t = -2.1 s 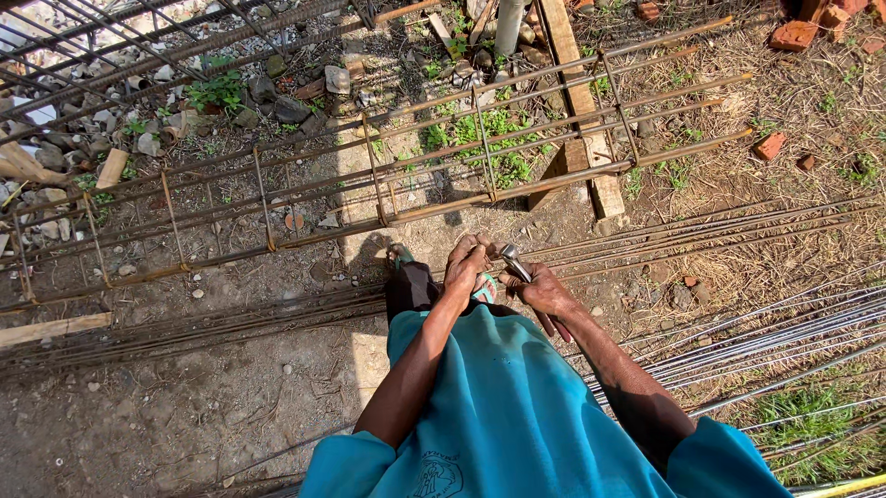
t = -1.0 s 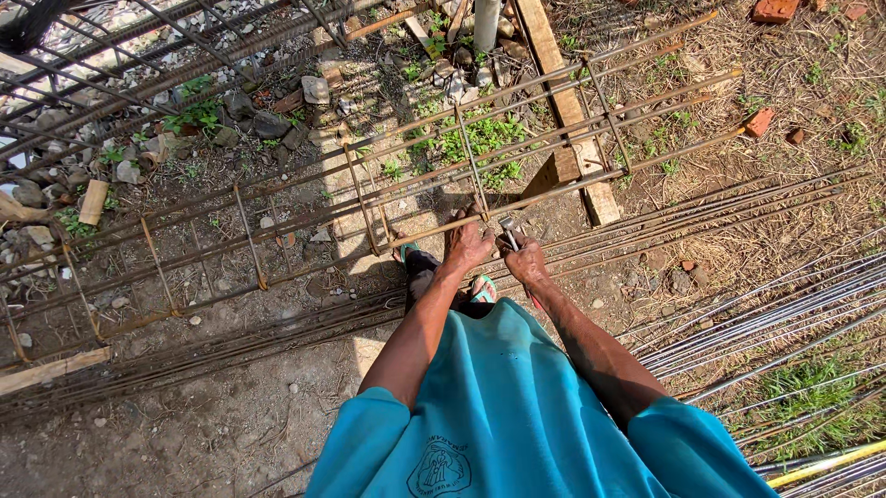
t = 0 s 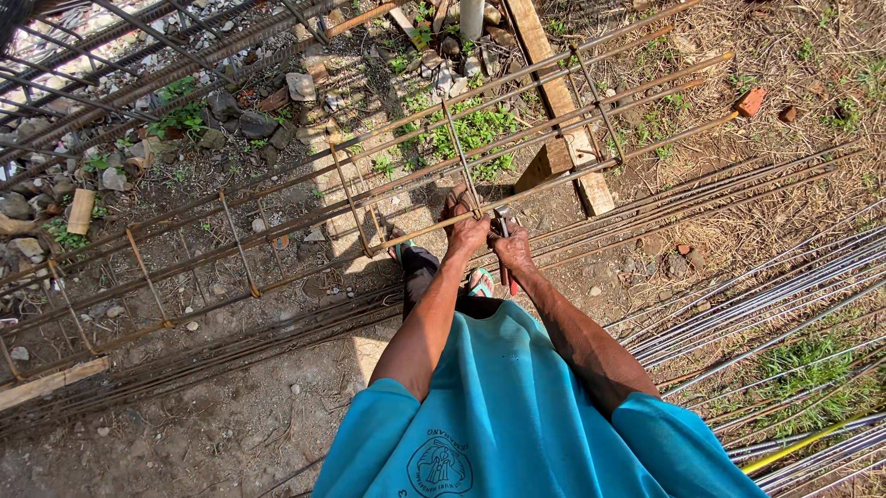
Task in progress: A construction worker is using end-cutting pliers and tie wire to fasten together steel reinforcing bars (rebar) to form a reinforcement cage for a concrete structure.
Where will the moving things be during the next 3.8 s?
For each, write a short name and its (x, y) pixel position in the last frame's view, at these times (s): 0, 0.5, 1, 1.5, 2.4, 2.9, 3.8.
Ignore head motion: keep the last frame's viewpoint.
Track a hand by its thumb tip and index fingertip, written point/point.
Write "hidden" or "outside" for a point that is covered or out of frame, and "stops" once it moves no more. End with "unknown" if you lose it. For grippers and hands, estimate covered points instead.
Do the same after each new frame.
left hand: (490, 213)/(473, 201) (492, 217)/(470, 204) (495, 213)/(467, 199) (489, 233)/(487, 233) (478, 235)/(475, 218) (469, 215)/(452, 223) (459, 214)/(458, 213)

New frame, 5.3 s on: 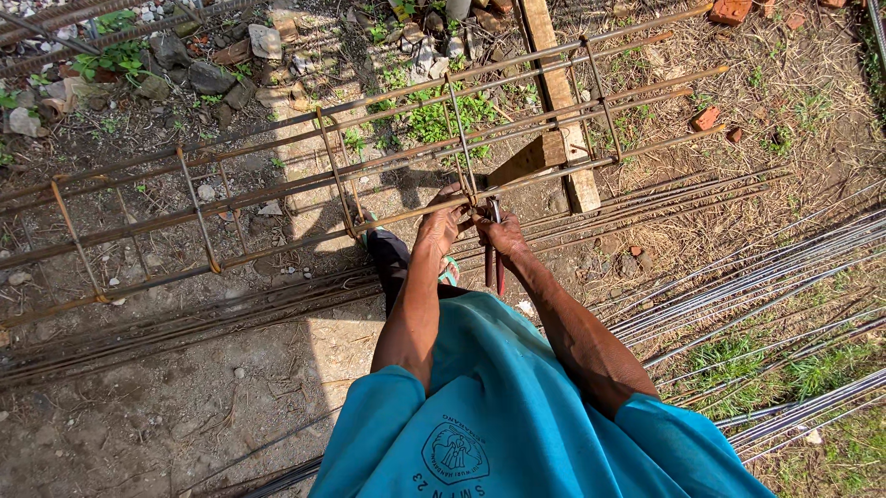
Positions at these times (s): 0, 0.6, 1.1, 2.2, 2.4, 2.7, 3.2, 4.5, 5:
red-handled end-cutting pliers: (494, 243) (495, 244) (482, 243) (479, 230) (480, 232) (479, 237) (483, 241) stops
left hand: (461, 196)/(457, 205) (461, 212)/(452, 194) (460, 197)/(458, 192) (458, 191)/(461, 193) (452, 183)/(455, 188) (451, 185)/(454, 190) (452, 188)/(456, 190) (451, 182)/(455, 184) (450, 179)/(454, 185)
right hand: (463, 214)/(467, 219) (466, 220)/(468, 221) (468, 215)/(472, 216) (463, 201)/(465, 199) (464, 200)/(466, 196) (460, 200)/(463, 199) (469, 198)/(468, 214) stops

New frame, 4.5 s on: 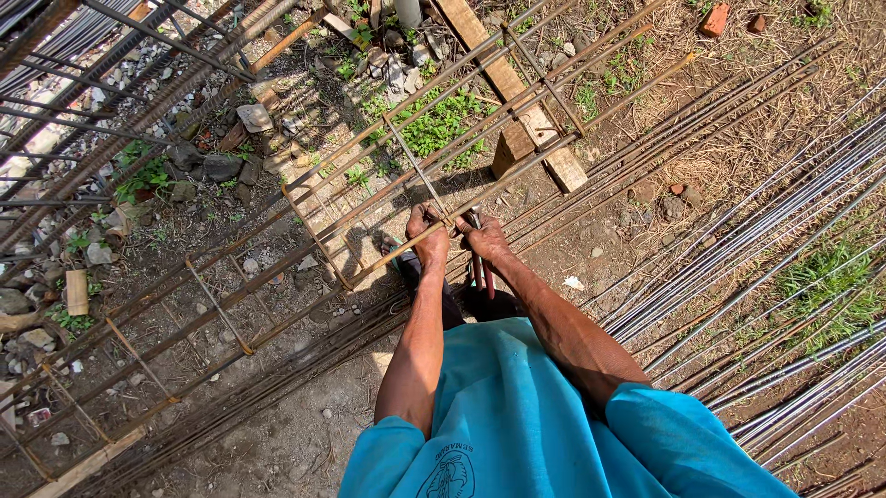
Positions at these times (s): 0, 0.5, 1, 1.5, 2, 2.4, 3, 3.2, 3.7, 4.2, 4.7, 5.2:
left hand: (427, 206)/(432, 206) (425, 205)/(431, 208) (423, 202)/(429, 207) (425, 196)/(428, 200) (430, 211)/(433, 211) (434, 228)/(433, 221) (428, 209)/(429, 210) (430, 216)/(434, 214) (437, 229)/(436, 227) (448, 233)/(442, 232) (457, 240)/(455, 233) (446, 230)/(433, 216)

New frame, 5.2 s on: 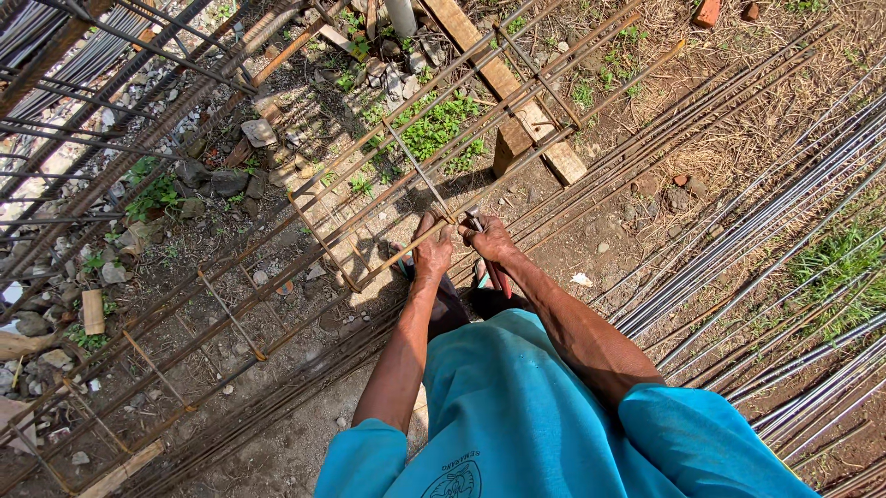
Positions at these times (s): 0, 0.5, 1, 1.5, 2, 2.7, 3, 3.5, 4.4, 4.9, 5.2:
red-handled end-cutting pliers: (487, 252) (478, 261) (476, 261) (475, 260) (482, 266) (491, 270) (496, 267) (494, 264) (485, 264) (490, 269) (490, 271)
left hand: (450, 231)/(436, 218) (453, 231)/(445, 226) (455, 230)/(444, 236) (447, 240)/(445, 232) (454, 229)/(459, 238) (454, 237)/(459, 239) (457, 239)/(457, 239) (455, 235)/(461, 242) (477, 228)/(480, 235) (479, 231)/(490, 232) (484, 232)/(498, 248)
right hand: (453, 232)/(458, 238) (441, 233)/(446, 234) (448, 233)/(453, 243) (449, 232)/(451, 240) (452, 232)/(458, 253) (475, 278)/(477, 257) (484, 271)/(476, 245) (482, 269)/(486, 262) (490, 303)/(497, 287) (500, 303)/(500, 308) (505, 302)/(498, 310)

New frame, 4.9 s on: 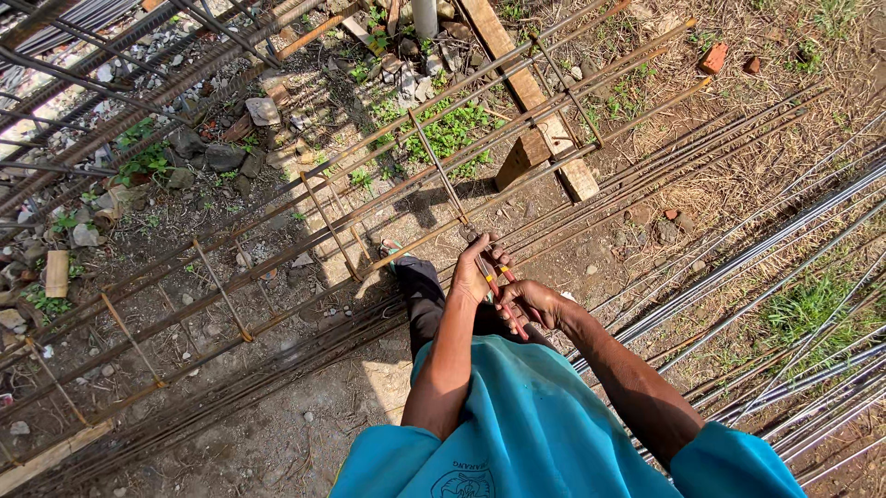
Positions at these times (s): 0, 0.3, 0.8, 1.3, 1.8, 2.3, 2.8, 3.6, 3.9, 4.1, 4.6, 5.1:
red-handled end-cutting pliers: (494, 277) (494, 279) (502, 269) (511, 262) (498, 269) (497, 268) (494, 268) (487, 272) (495, 274) (491, 273) (490, 275) (498, 272)
left hand: (489, 237)/(499, 240) (494, 239)/(505, 257) (503, 240)/(505, 254) (517, 222)/(513, 236) (508, 248)/(494, 251) (507, 254)/(492, 247) (502, 256)/(485, 252) (494, 238)/(497, 259) (504, 239)/(488, 257) (503, 249)/(501, 259) (499, 244)/(505, 262) (494, 234)/(501, 255)
right hand: (500, 312)/(498, 316) (505, 312)/(497, 318) (508, 315)/(512, 298) (526, 305)/(525, 298) (504, 317)/(505, 321) (505, 314)/(506, 309) (502, 315)/(504, 317) (493, 324)/(502, 296) (501, 309)/(496, 308) (499, 320)/(500, 321) (488, 318)/(497, 294) (515, 305)/(511, 296)

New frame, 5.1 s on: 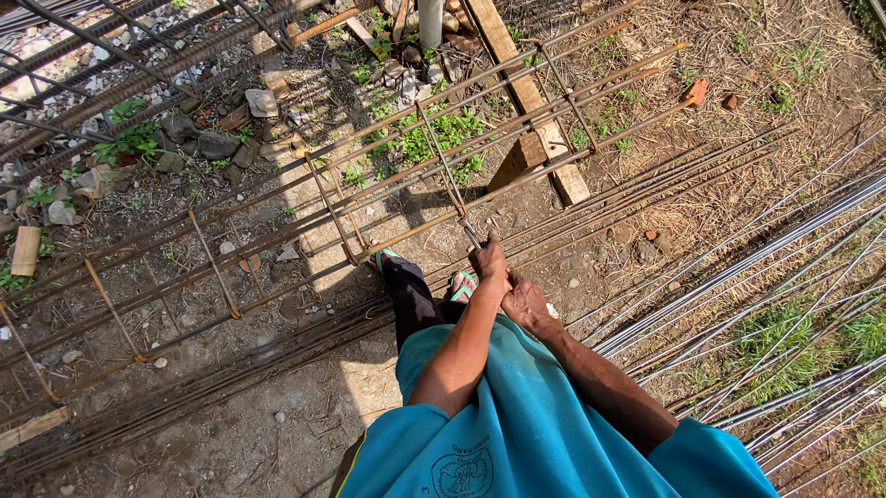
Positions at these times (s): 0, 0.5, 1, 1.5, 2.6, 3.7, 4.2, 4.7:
red-handled end-cutting pliers: (489, 264) (515, 274) (541, 312) hidden (433, 215) (354, 235) (379, 234) (477, 215)
left hand: (487, 227)/(492, 249) (519, 265)/(502, 280) (368, 244)/(346, 235) (353, 241)/(352, 243) (362, 248)/(353, 245) outside unknown
right hand: (504, 295)/(501, 288) (521, 307)/(521, 304) (569, 371)/(566, 370) (556, 383)/(553, 367) (422, 253)/(427, 254) (340, 266)/(347, 275) (370, 272)/(374, 276) (450, 241)/(458, 230)

